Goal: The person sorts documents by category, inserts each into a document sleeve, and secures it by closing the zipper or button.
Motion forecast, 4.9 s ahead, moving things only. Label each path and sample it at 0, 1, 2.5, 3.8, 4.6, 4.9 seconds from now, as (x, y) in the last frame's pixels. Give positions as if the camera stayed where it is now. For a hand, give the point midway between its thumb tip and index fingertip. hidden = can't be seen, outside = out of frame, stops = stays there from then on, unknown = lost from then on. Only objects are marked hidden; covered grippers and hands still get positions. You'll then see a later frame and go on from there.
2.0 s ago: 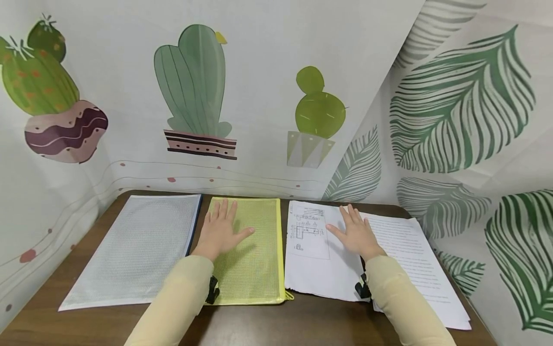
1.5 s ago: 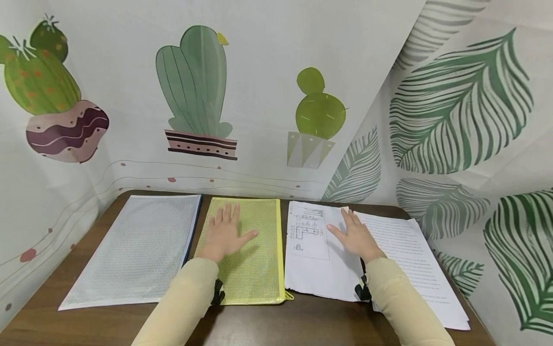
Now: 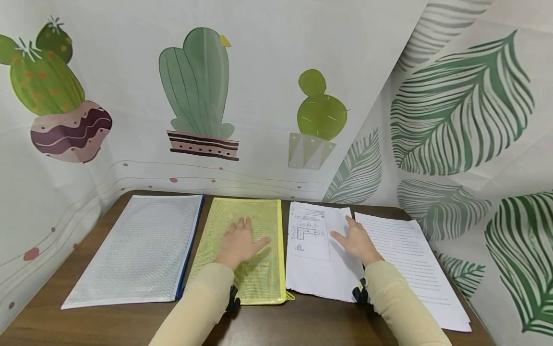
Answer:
white paper with printed diagram: (323, 250) (323, 250) (318, 250) (326, 233) (319, 241) (317, 242)
left hand: (259, 228) (274, 244) (269, 250) stops
right hand: (342, 225) (346, 230) (350, 241) (357, 234) (351, 239) (348, 241)

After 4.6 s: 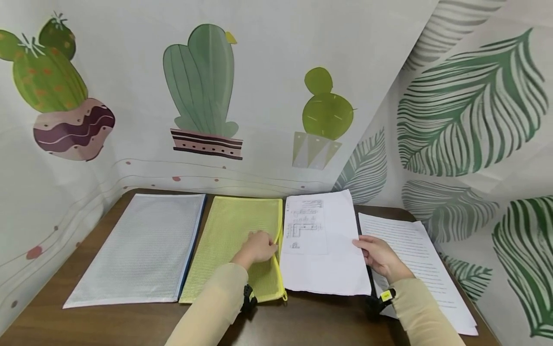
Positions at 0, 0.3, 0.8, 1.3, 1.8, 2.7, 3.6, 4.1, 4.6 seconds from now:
white paper with printed diagram: (323, 241) (321, 242) (319, 242) (315, 243) (315, 247) (312, 242) (308, 241) (305, 242) (303, 242)
right hand: (355, 240) (352, 242) (350, 243) (348, 242) (349, 244) (347, 240) (341, 239) (339, 238) (337, 238)

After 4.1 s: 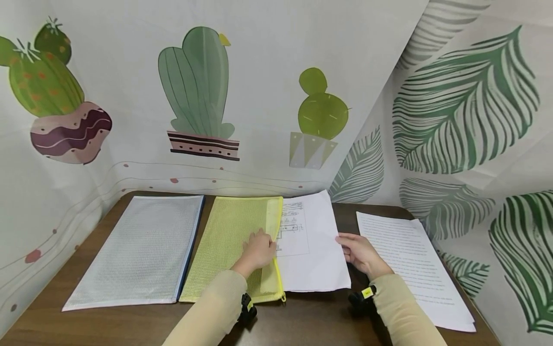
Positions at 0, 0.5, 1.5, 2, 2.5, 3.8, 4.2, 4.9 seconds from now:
white paper with printed diagram: (303, 241) (301, 242) (297, 241) (295, 240) (294, 239) (290, 237) stops
right hand: (337, 237) (335, 237) (330, 237) (329, 236) (329, 236) (324, 231) (322, 233) (322, 249)

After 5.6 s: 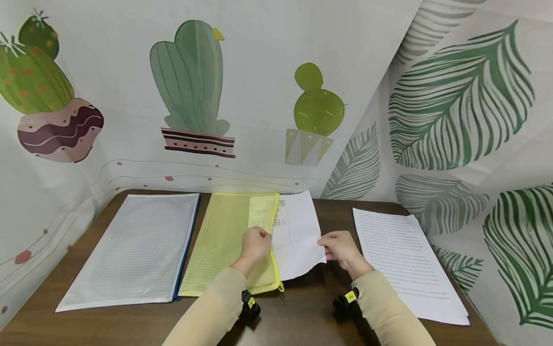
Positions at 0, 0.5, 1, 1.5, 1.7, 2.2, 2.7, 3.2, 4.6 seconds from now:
white paper with printed diagram: (283, 235) (283, 236) (277, 236) (275, 236) (273, 236) (269, 236) (269, 236) (268, 236) (256, 237)
right hand: (320, 244) (319, 241) (313, 244) (309, 246) (307, 246) (305, 245) (306, 245) (306, 246) (293, 247)

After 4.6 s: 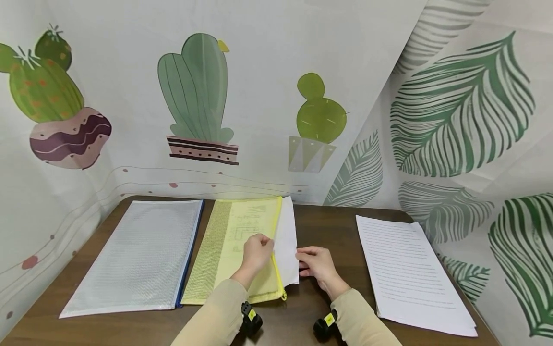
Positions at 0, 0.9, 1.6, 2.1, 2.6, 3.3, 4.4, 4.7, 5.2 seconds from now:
white paper with printed diagram: (258, 243) (250, 244) (247, 244) (248, 245) (249, 246) (246, 247) stops
left hand: (274, 243) (275, 241) (276, 240) (278, 243) (279, 245) (280, 246) (279, 242) (288, 265) (285, 276)
right hand: (296, 253) (289, 254) (285, 255) (290, 241) (289, 237) (286, 237) (288, 297) (291, 298) (292, 299)

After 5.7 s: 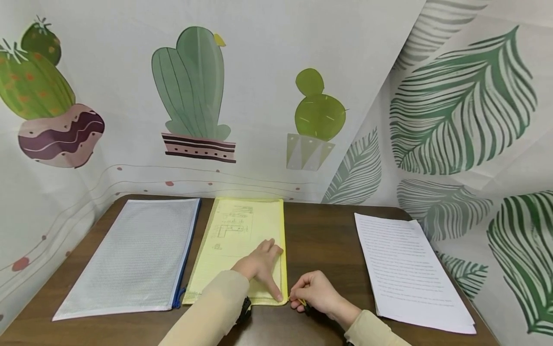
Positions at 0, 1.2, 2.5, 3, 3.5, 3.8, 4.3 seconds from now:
right hand: (292, 298) (292, 291) (290, 274) (290, 270) (290, 267) stops

